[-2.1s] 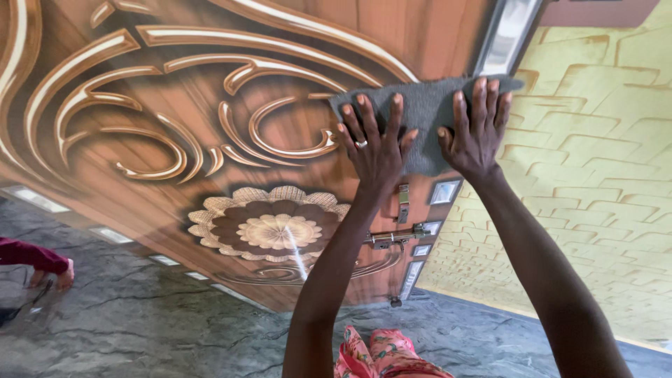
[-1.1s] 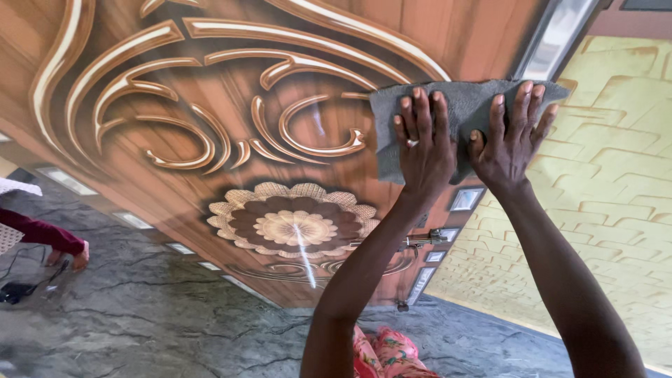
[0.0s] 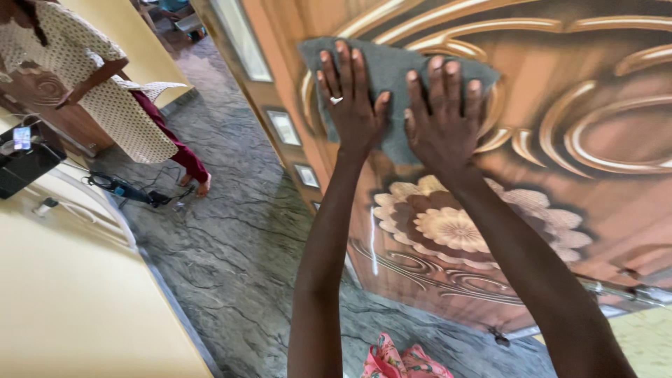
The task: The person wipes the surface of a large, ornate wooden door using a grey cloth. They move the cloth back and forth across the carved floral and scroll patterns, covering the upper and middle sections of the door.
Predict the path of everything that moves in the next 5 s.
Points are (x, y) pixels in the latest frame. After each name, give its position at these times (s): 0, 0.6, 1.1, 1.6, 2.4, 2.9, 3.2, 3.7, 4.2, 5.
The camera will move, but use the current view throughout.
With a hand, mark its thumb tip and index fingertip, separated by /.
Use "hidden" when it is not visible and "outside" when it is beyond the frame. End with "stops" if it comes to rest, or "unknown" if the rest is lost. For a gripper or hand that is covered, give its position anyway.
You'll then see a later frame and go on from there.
grey cloth: (393, 92) (332, 149) (389, 194) (507, 202) (650, 170) (626, 181) (640, 160) (639, 125) (523, 107) (313, 133)
left hand: (385, 90)/(355, 53) (329, 148)/(301, 127) (395, 198)/(361, 178) (506, 210)/(477, 181) (604, 220)/(645, 156) (557, 220)/(612, 164) (608, 198)/(622, 132) (603, 141)/(602, 84) (493, 119)/(477, 60) (306, 141)/(273, 107)
right hand: (412, 108)/(417, 77) (352, 166)/(340, 144) (409, 210)/(401, 188) (528, 223)/(527, 194) (620, 214)/outside (604, 230)/(658, 182) (639, 178)/outside (657, 142)/outside (542, 128)/(588, 71) (337, 154)/(324, 117)

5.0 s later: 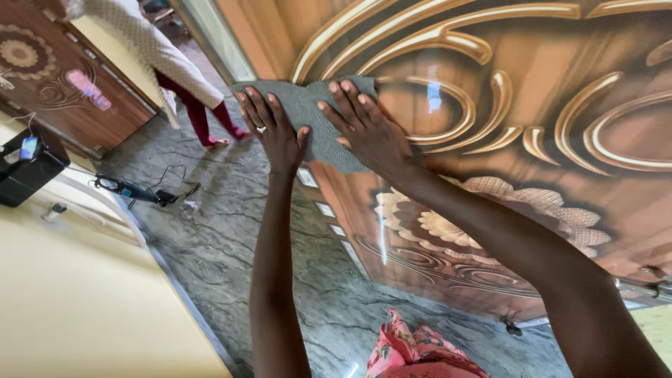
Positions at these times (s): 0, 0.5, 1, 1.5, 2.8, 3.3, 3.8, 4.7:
grey cloth: (312, 118) (362, 142) (601, 119) outside (314, 93) (336, 166) (437, 180) (661, 154)
left hand: (306, 127)/(270, 94) (365, 155)/(323, 123) (561, 142)/(538, 85) outside (298, 90)/(265, 68) (343, 175)/(310, 153) (439, 186)/(404, 157) (611, 189)/(621, 129)
right hand: (338, 138)/(321, 100) (390, 162)/(375, 134) (618, 157)/outside outside (338, 123)/(321, 91) (359, 183)/(340, 160) (474, 208)/(447, 177) outside

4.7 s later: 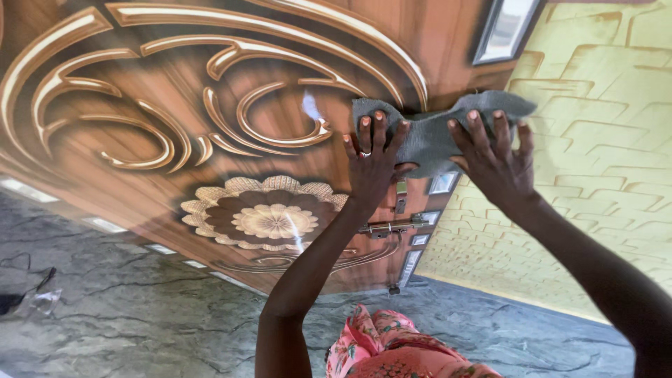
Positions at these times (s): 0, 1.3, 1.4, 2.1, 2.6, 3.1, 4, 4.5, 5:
grey cloth: (434, 133) (393, 79) (405, 81) (412, 74) (429, 105) (403, 112) (174, 166) (222, 193) (358, 129)
left hand: (419, 165)/(405, 120) (384, 136)/(354, 68) (363, 115)/(352, 71) (387, 70)/(378, 51) (417, 114)/(407, 82) (394, 120)/(380, 88) (174, 168)/(117, 144) (219, 194)/(176, 182) (354, 137)/(322, 107)
right hand: (453, 157)/(453, 123) (399, 81)/(443, 27) (392, 84)/(441, 29) (418, 71)/(444, 24) (433, 115)/(459, 72) (411, 123)/(436, 81) (195, 171)/(181, 145) (238, 197)/(224, 176) (375, 134)/(385, 102)

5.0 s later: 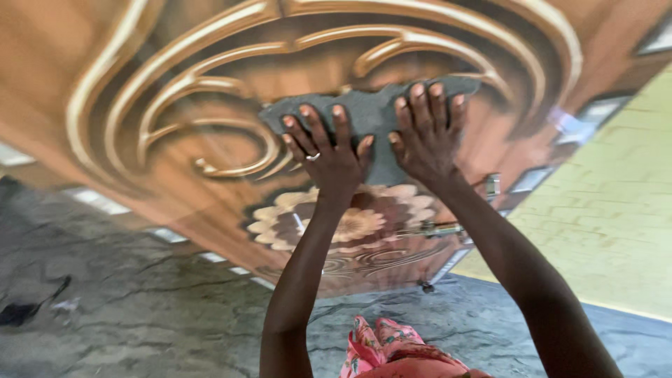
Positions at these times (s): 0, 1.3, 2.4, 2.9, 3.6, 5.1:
grey cloth: (374, 128) (277, 140) (337, 141) (464, 126) (470, 126) (267, 172)
left hand: (370, 136)/(336, 107) (272, 154)/(238, 129) (335, 157)/(301, 130) (459, 149)/(447, 118) (469, 150)/(462, 117) (277, 193)/(245, 165)
right hand: (392, 132)/(402, 99) (297, 147)/(293, 115) (363, 148)/(354, 125) (480, 131)/(488, 101) (482, 125)/(490, 92) (288, 177)/(278, 154)

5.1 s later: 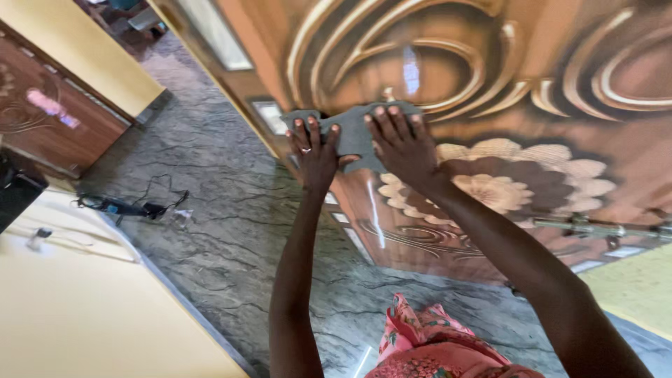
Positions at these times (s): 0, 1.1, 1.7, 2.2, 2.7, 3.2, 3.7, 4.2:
grey cloth: (354, 133) (447, 208) (564, 200) (481, 190) (513, 185) (448, 156) (397, 154) (536, 135)
left hand: (358, 156)/(333, 123) (445, 210)/(431, 193) (552, 215)/(547, 185) (464, 197)/(460, 169) (487, 196)/(484, 166) (429, 166)/(411, 147) (380, 168)/(352, 150) (531, 154)/(491, 123)
right hand: (374, 142)/(370, 117) (466, 220)/(458, 202) (587, 207)/(630, 187) (522, 196)/(570, 181) (572, 171)/(590, 172) (477, 163)/(486, 140) (399, 152)/(411, 134) (558, 133)/(593, 105)

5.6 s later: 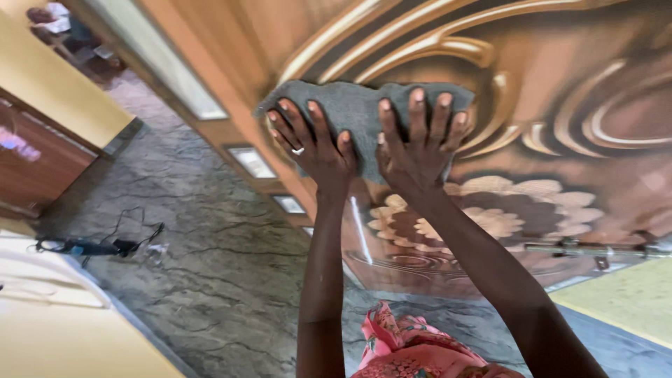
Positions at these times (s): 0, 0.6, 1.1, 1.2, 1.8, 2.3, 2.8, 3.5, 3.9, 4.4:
grey cloth: (363, 124) (309, 142) (463, 116) (507, 110) outside (668, 100) (426, 118) (330, 169) (411, 164) (471, 127)
left hand: (344, 131)/(312, 100) (296, 148)/(259, 129) (462, 123)/(417, 91) (506, 117)/(464, 81) outside (645, 127)/(644, 84) (412, 128)/(392, 96) (338, 170)/(307, 157) (411, 169)/(384, 145) (511, 133)/(505, 105)
right hand: (385, 133)/(386, 101) (333, 153)/(323, 130) (488, 122)/(513, 87) (534, 115)/(569, 76) outside outside (446, 124)/(460, 89) (338, 177)/(328, 158) (422, 173)/(421, 153) (511, 138)/(543, 107)

